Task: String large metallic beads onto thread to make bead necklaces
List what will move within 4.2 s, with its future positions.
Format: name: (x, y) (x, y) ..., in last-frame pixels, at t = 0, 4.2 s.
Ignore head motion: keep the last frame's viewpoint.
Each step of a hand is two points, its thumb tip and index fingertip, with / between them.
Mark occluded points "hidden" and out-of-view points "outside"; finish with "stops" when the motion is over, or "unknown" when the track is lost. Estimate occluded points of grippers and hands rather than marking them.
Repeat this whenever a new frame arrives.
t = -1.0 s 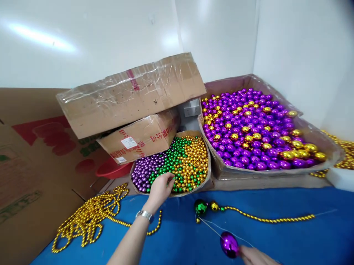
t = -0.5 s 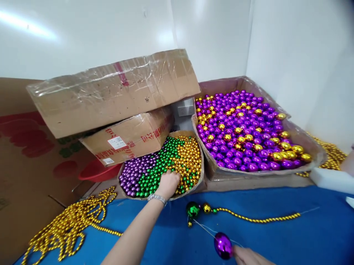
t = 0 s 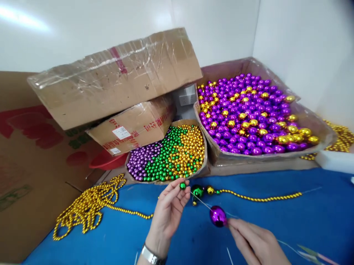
partly strung necklace with large purple bead: (218, 216) (209, 183)
small green bead: (183, 185) (202, 177)
left hand: (180, 185)/(182, 179) (175, 157)/(177, 151)
right hand: (236, 233)/(229, 238) (216, 192)/(213, 196)

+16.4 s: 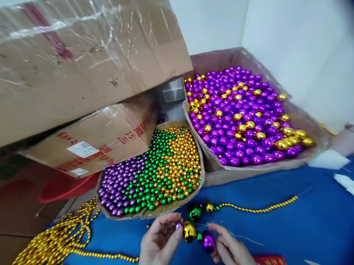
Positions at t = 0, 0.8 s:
partly strung necklace with large purple bead: (209, 241) (219, 253)
small green bead: (199, 237) (212, 249)
large gold bead: (189, 232) (204, 247)
left hand: (182, 229)/(177, 219) (194, 238)/(192, 231)
right hand: (216, 243)/(207, 229) (222, 247)/(211, 245)

